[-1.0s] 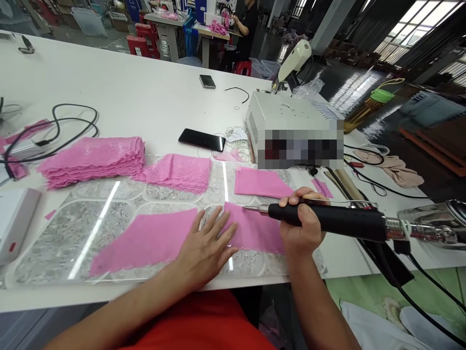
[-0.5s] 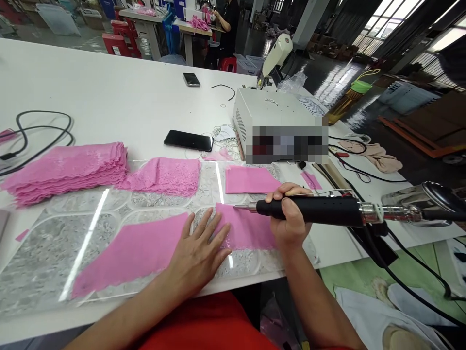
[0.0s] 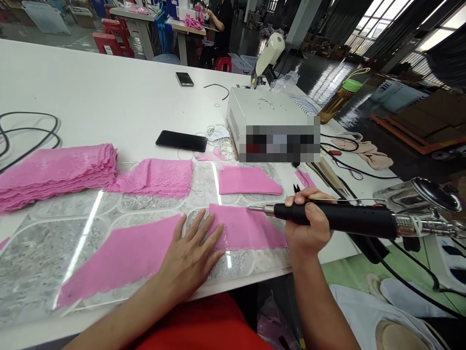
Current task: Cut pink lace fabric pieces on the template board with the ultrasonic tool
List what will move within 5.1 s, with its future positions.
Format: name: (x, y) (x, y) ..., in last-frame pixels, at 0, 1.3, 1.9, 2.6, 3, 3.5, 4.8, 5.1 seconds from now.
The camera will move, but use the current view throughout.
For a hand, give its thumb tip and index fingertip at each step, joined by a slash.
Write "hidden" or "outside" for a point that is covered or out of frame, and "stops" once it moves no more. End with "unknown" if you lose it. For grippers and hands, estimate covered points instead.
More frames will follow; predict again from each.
black ultrasonic cutting tool: (342, 217) (361, 214) (387, 226) (404, 229) (412, 239) (410, 241) (433, 254) outside
left hand: (219, 246)/(223, 228) (218, 245)/(224, 226) (216, 245)/(223, 226) (216, 245)/(223, 226) (216, 245)/(223, 227) (216, 246)/(223, 226) (216, 245)/(224, 225) (231, 267)/(242, 257)
right hand: (307, 206)/(314, 201) (318, 204)/(324, 202) (336, 216)/(340, 212) (343, 220)/(348, 214) (350, 230)/(356, 221) (351, 230)/(358, 223) (366, 242)/(373, 236) (392, 249)/(402, 241)

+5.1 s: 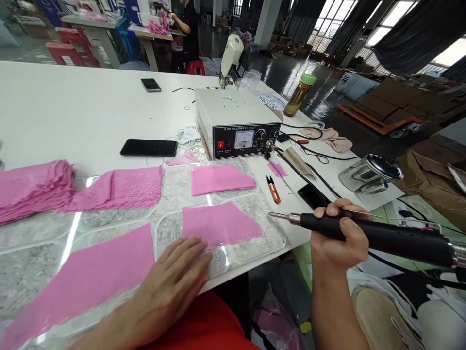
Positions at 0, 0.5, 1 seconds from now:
black ultrasonic cutting tool: (379, 236) (367, 260) (311, 274)
small pink lace fabric piece: (218, 225) (218, 225) (166, 232)
left hand: (202, 269)/(213, 256) (256, 231)/(256, 230) (132, 205)/(130, 213)

